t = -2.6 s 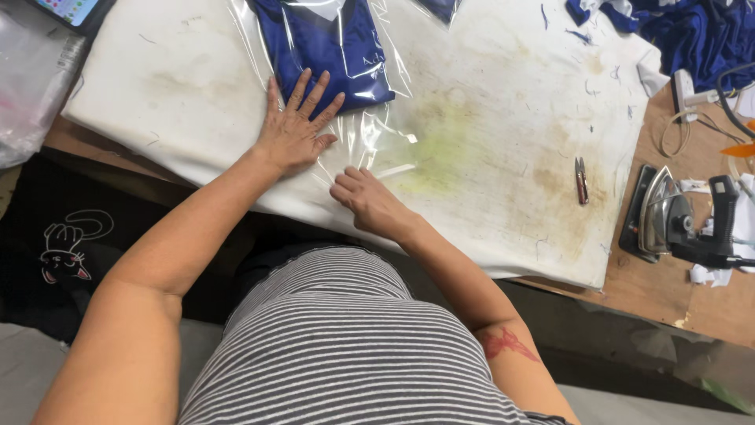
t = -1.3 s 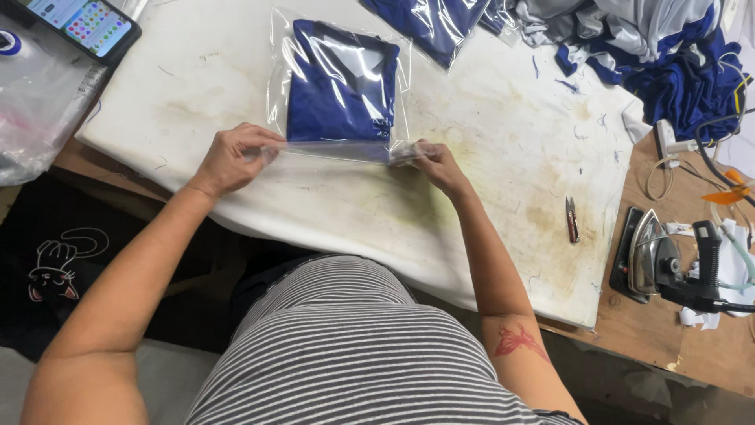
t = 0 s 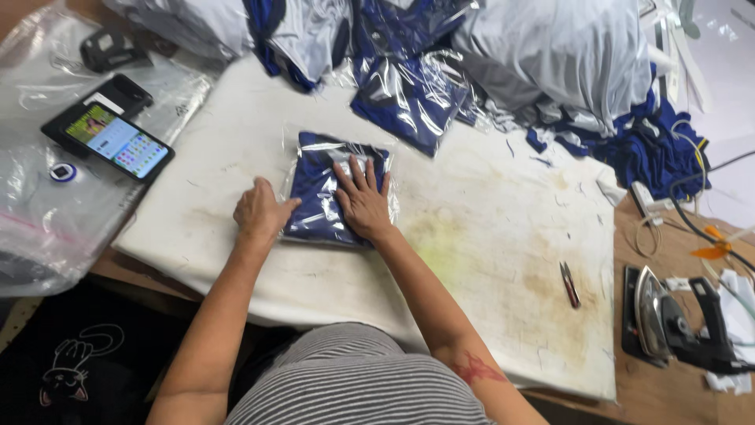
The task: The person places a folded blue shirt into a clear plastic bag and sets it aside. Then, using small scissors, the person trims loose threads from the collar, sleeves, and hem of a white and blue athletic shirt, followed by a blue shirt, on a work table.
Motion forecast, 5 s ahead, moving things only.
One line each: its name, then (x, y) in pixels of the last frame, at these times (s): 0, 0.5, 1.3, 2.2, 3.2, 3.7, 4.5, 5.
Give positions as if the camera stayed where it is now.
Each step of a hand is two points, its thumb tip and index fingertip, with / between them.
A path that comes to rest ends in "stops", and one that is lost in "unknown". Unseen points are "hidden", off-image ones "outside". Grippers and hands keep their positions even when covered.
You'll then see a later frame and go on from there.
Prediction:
folded blue shirt in clear plastic bag: (337, 190) (340, 191) outside hidden hidden hidden hidden hidden
white athletic shirt with blue trim: (307, 33) (307, 33) (307, 33) (323, 130) (422, 203) (401, 205) (401, 184) (421, 187)
small red-handled thread scissors: (570, 286) (570, 286) (570, 286) (570, 286) (570, 286) (558, 263) (427, 200) (393, 199)
left hand: (299, 203)/(269, 191) (314, 187)/(318, 182) outside (377, 232)/(391, 207) (325, 124)/(311, 72) (295, 215)/(281, 192) (363, 170)/(365, 155) (382, 190)/(381, 173)
right hand: (335, 191)/(334, 162) (435, 208)/(437, 203) (434, 210)/(434, 205) (413, 238)/(411, 224) (528, 309)/(512, 309) (563, 267)/(557, 267) (424, 201)/(415, 207) (394, 203)/(386, 214)

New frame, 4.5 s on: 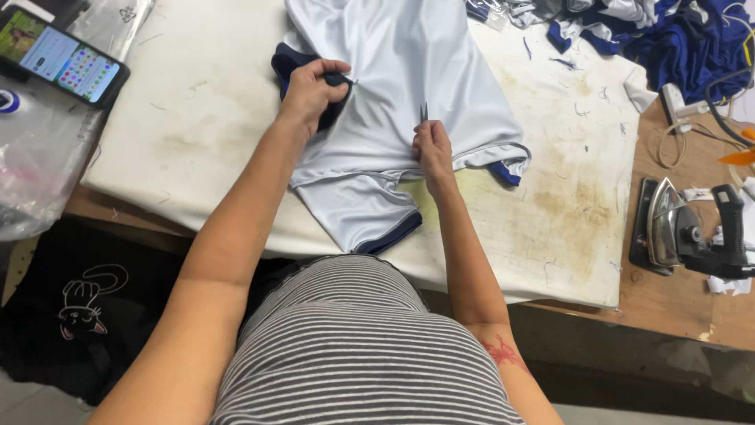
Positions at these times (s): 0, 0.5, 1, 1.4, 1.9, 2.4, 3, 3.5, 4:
white athletic shirt with blue trim: (395, 100) (418, 101) (416, 104) (395, 110) (399, 101) (411, 101) (420, 99) stops
small red-handled thread scissors: (425, 118) (387, 118) (389, 118) (467, 150) (381, 114) (371, 106) (381, 114) (383, 110) (385, 107)
left hand: (351, 87)/(351, 68) (374, 109)/(371, 89) (372, 108)/(368, 88) (325, 139)/(337, 97) (319, 62)/(303, 63) (348, 77)/(333, 51) (368, 102)/(355, 70) (371, 97)/(355, 63) (358, 93)/(343, 77)
right hand: (421, 119)/(411, 127) (388, 123)/(381, 137) (397, 121)/(385, 138) (448, 147)/(461, 139) (375, 115)/(373, 120) (367, 109)/(363, 120) (389, 120)/(380, 136) (390, 115)/(381, 130) (383, 114)/(378, 124)

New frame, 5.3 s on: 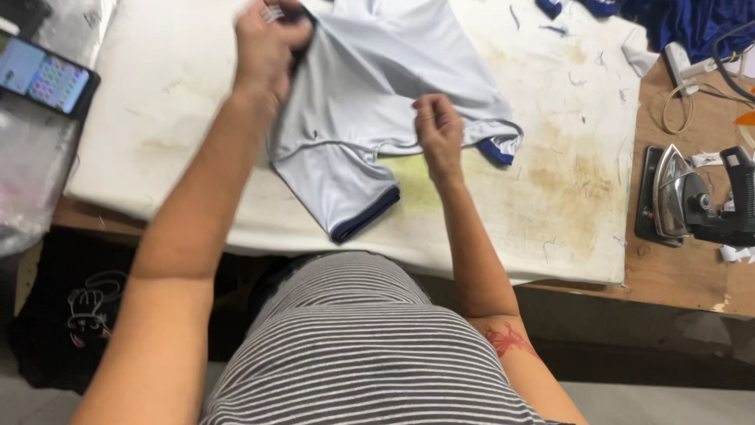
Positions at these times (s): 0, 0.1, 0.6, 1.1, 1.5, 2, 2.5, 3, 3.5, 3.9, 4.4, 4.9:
white athletic shirt with blue trim: (383, 85) (395, 81) (403, 77) (381, 90) (373, 100) (379, 96) stops
small red-handled thread scissors: (421, 103) (379, 89) (370, 84) (447, 100) (423, 181) (418, 177) (412, 147) (408, 171) (387, 175) (391, 176) (403, 160) (384, 169)
left hand: (320, 32)/(306, 16) (340, 53)/(330, 35) (355, 69)/(346, 53) (263, 62)/(264, 56) (386, 210)/(387, 166) (374, 186)/(366, 147) (371, 181)/(377, 172) (363, 180)/(383, 154) (363, 186)/(386, 160) (366, 185)/(391, 156) (372, 176)/(370, 124) (368, 163)/(355, 114)
right hand: (415, 100)/(410, 107) (379, 98)/(375, 107) (370, 90)/(363, 104) (441, 101)/(441, 110) (396, 201)/(405, 184) (393, 185)/(394, 167) (390, 154)/(389, 163) (404, 168)/(404, 176) (387, 176)/(392, 191) (393, 178)/(395, 193) (381, 167)/(383, 164) (392, 169)/(388, 183)

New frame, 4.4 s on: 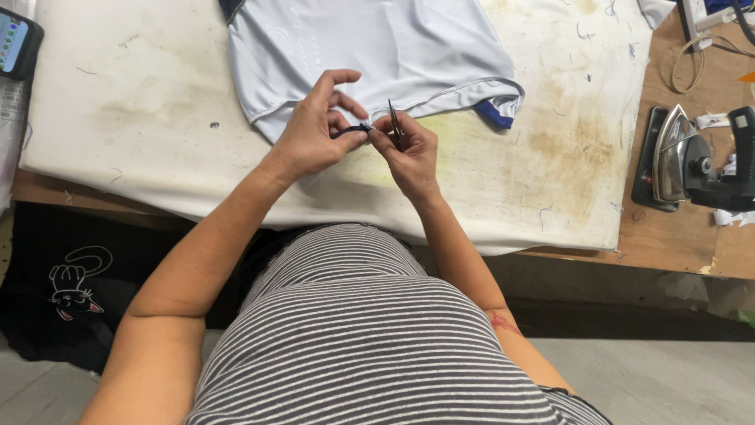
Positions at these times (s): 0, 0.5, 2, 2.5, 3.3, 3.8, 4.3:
small red-handled thread scissors: (395, 123) (375, 132) (427, 79) (377, 133) (389, 131) (383, 126) (438, 83)
left hand: (362, 140)/(359, 82) (357, 126)/(341, 71) (361, 125)/(366, 110) (365, 129)/(352, 79) (362, 119)/(345, 84) (366, 126)/(353, 89) (316, 90)/(309, 55)
right hand: (371, 130)/(374, 127) (383, 133)/(379, 147) (421, 85)/(402, 98) (384, 134)/(385, 150) (385, 136)/(398, 136) (389, 128)/(396, 134) (418, 79)/(425, 79)

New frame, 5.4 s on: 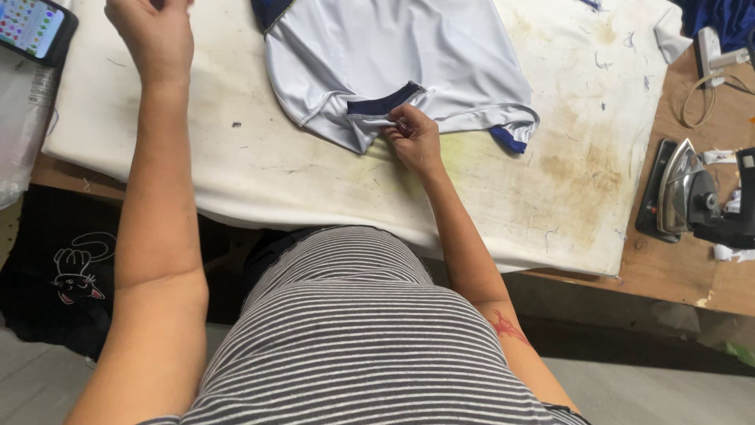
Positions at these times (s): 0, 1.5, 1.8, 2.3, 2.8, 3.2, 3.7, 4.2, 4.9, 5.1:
white athletic shirt with blue trim: (395, 61) (348, 72) (348, 78) stops
small red-handled thread scissors: (402, 125) (445, 150) (484, 118) (416, 178) (418, 176) (415, 177) (417, 178) (420, 182) (435, 144) (446, 131)
right hand: (386, 127)/(390, 117) (418, 163)/(420, 165) (451, 126)/(448, 127) (418, 179)/(423, 188) (420, 177)/(427, 188) (414, 176)/(424, 192) (421, 181)/(430, 194) (425, 185)/(430, 192) (406, 147)/(407, 148) (428, 136)/(420, 136)

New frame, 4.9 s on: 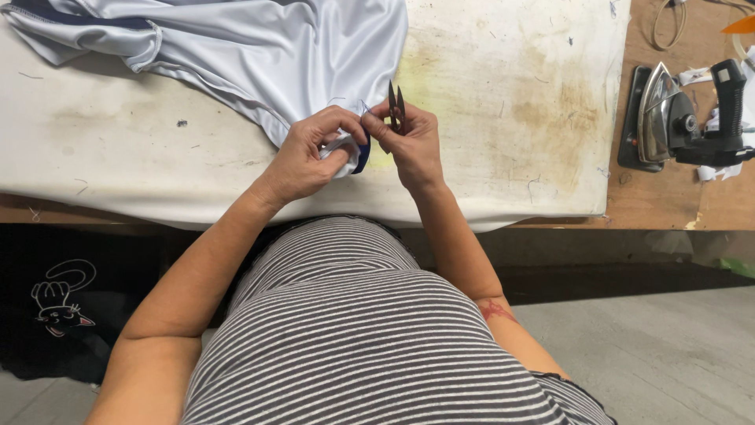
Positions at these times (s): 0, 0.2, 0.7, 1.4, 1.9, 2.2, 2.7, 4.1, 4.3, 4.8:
small red-handled thread scissors: (396, 109) (405, 92) (384, 128) (376, 134) (408, 128) (405, 120) (406, 122) (377, 132) (374, 128) (396, 126)
left hand: (350, 148)/(364, 137) (344, 150)/(368, 128) (353, 151)/(375, 112) (355, 156)/(379, 116) (353, 155)/(379, 109) (322, 133)/(325, 74) (365, 148)/(349, 127) (357, 133)/(354, 126) stops
right hand: (366, 118)/(367, 118) (386, 101)/(378, 103) (390, 128)/(402, 146) (376, 135)/(392, 148) (390, 140)/(394, 140) (371, 142)/(372, 133) (367, 141)/(375, 131) (381, 136)/(375, 138) (378, 137)/(372, 138) (379, 136)/(380, 121)

